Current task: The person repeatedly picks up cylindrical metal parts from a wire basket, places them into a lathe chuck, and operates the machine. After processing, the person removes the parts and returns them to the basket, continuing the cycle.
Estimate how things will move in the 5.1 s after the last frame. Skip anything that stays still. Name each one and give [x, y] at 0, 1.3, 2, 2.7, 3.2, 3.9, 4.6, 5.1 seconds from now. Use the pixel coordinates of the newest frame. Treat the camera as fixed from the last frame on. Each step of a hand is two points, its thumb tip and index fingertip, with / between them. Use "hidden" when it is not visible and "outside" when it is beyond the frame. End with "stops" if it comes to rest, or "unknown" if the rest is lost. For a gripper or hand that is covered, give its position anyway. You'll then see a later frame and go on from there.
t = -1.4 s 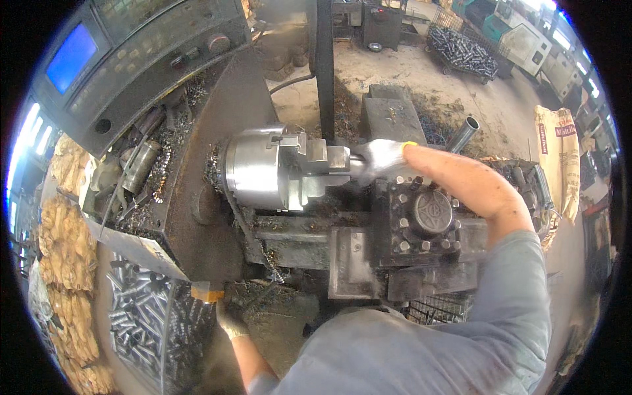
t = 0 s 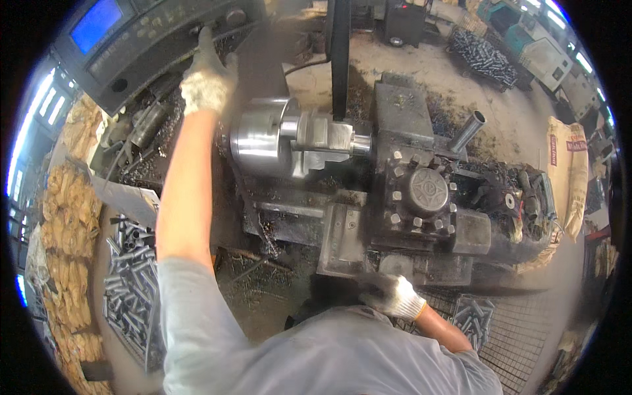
left hand: [232, 59]/[208, 29] outside outside outside outside outside outside outside
right hand: [364, 298]/[359, 277] [242, 386]/[238, 383] outside unknown

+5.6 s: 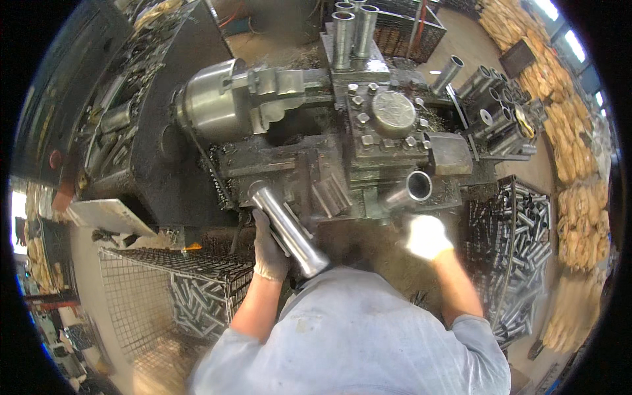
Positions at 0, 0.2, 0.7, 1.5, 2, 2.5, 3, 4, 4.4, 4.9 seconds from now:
flared steel tube: [288, 229] [280, 220] [302, 180] [313, 91] [313, 87] [317, 88] [317, 88] [317, 88] hidden hidden
flared steel tube: [407, 192] [407, 192] [407, 192] [407, 192] [407, 192] [407, 192] [407, 192] [362, 265] outside outside
split steel sleeve half: [278, 237] [270, 224] [290, 178] hidden hidden hidden hidden hidden hidden hidden
split steel sleeve half: [332, 194] [330, 191] [304, 172] hidden hidden hidden hidden hidden hidden hidden
left hand: [252, 210]/[287, 205] [240, 203]/[274, 194] [273, 162]/[300, 155] [221, 254]/[221, 254] [183, 263]/[192, 264] [183, 261]/[178, 265] [96, 111]/[70, 115] [320, 331]/[312, 326] outside [426, 377]/[431, 371]
right hand: [383, 231]/[385, 215] [330, 213]/[337, 192] [292, 212]/[304, 185] [330, 105]/[324, 88] [318, 105]/[314, 91] [359, 74]/[354, 52] [462, 166]/[463, 150] [356, 263]/[355, 258] outside/[298, 389] outside

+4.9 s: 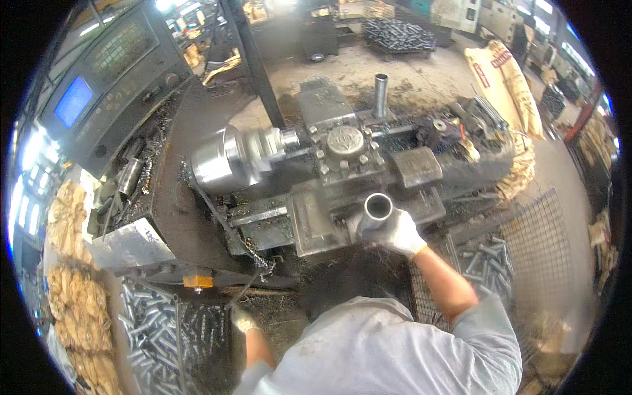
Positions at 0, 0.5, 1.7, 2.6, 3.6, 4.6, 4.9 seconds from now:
flared steel tube: [288, 138] [288, 138] [291, 143] [301, 212] hidden hidden hidden
flared steel tube: [374, 215] [369, 197] [369, 197] [369, 197] [368, 201] [264, 184] [291, 116]
split steel sleeve half: hidden hidden hidden [291, 209] [274, 227] [266, 190] [301, 121]
split steel sleeve half: hidden hidden hidden [293, 200] [316, 220] [275, 178] [294, 112]
left hand: [239, 300]/[234, 302] [195, 299]/[196, 296] [245, 171]/[230, 143] [309, 211]/[309, 200] [247, 207]/[278, 212] [244, 195]/[250, 175] [249, 242]/[251, 235]
right hand: [366, 236]/[372, 217] [400, 181]/[392, 166] [305, 153]/[309, 150] [322, 236]/[329, 193] [378, 217]/[387, 198] [267, 209]/[276, 184] [321, 115]/[308, 102]

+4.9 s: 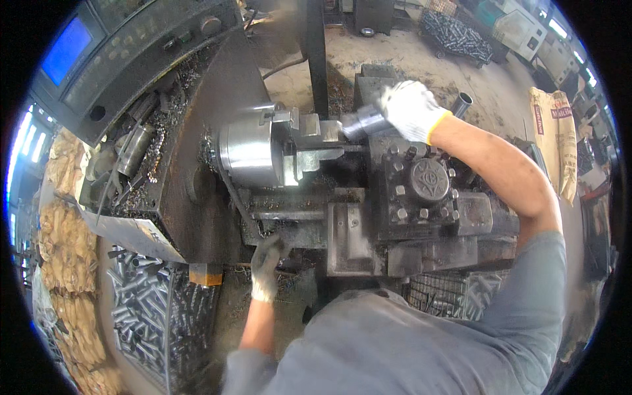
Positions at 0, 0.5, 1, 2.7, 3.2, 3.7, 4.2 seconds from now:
flared steel tube: [367, 120] [359, 138] [353, 142] hidden hidden hidden hidden
flared steel tube: hidden hidden hidden hidden hidden [119, 287] [126, 266]
left hand: [274, 250]/[276, 238] [204, 290]/[213, 286] [200, 287]/[200, 287] outside outside [177, 370]/[170, 371] [153, 343]/[156, 348]
right hand: [398, 128]/[386, 104] [375, 162]/[377, 148] [389, 140]/[389, 116] outside/[267, 389] [238, 391]/[236, 385] [134, 297]/[134, 287] [136, 271]/[134, 260]

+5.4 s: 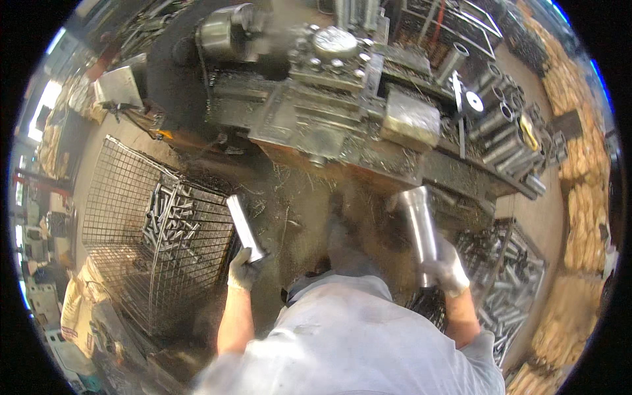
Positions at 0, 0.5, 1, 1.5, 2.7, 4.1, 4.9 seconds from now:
flared steel tube: [301, 33] [301, 33] [301, 33] [307, 39] [313, 45] [267, 135] [347, 122]
flared steel tube: [421, 235] [327, 130] [320, 112] [325, 114] [325, 114] [325, 114] [272, 112]
flared steel tube: [244, 228] [261, 103] [287, 91] [281, 83] stops
split steel sleeve half: hidden hidden hidden hidden hidden [262, 143] [258, 109]
left hand: [247, 247]/[252, 238] [287, 125]/[276, 103] [302, 113]/[302, 90] [247, 43]/[243, 10] [242, 31]/[240, 7] [259, 122]/[268, 122] [296, 134]/[288, 104]
right hand: [421, 265]/[420, 229] [336, 144]/[330, 114] [321, 115]/[324, 87] [319, 58]/[322, 57] [310, 33]/[318, 28] [274, 172]/[294, 161] [325, 139]/[344, 123]

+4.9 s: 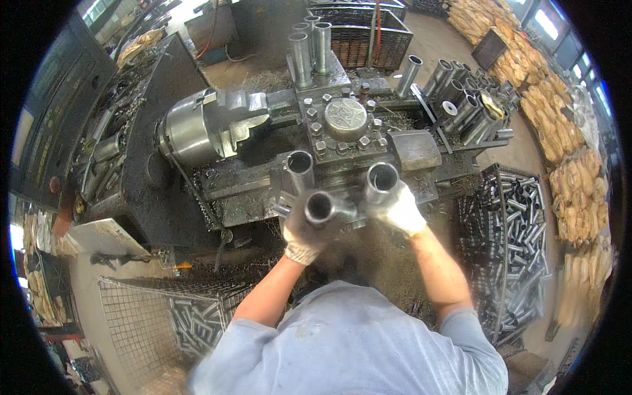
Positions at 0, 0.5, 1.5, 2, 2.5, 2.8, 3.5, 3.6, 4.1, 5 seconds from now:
flared steel tube: [379, 188] [367, 194] [367, 194] [367, 194] [367, 194] [367, 194] [367, 194] [367, 194] [321, 291] outside
flared steel tube: [316, 211] [259, 252] [286, 75] [280, 110] [281, 106] [280, 105] [280, 105] [280, 105] [280, 105] hidden
split steel sleeve half: [288, 210] [251, 255] [296, 84] hidden hidden hidden hidden hidden hidden hidden
split steel sleeve half: [297, 212] [293, 206] [292, 71] hidden hidden hidden hidden hidden hidden hidden
left hand: [339, 217]/[315, 193] [219, 234]/[253, 222] [235, 179]/[230, 169] [208, 271]/[214, 269] [180, 280]/[185, 279] [149, 270]/[141, 275] [178, 225]/[165, 215] [261, 270]/[253, 263] [313, 345]/[303, 342] [441, 382]/[445, 373]
right hand: [360, 207]/[366, 184] [303, 224]/[305, 210] [319, 80]/[305, 59] [292, 121]/[290, 107] [287, 115]/[281, 95] [371, 82]/[369, 69] [410, 203]/[408, 187] [399, 205]/[397, 182] [317, 272]/[319, 268] outside

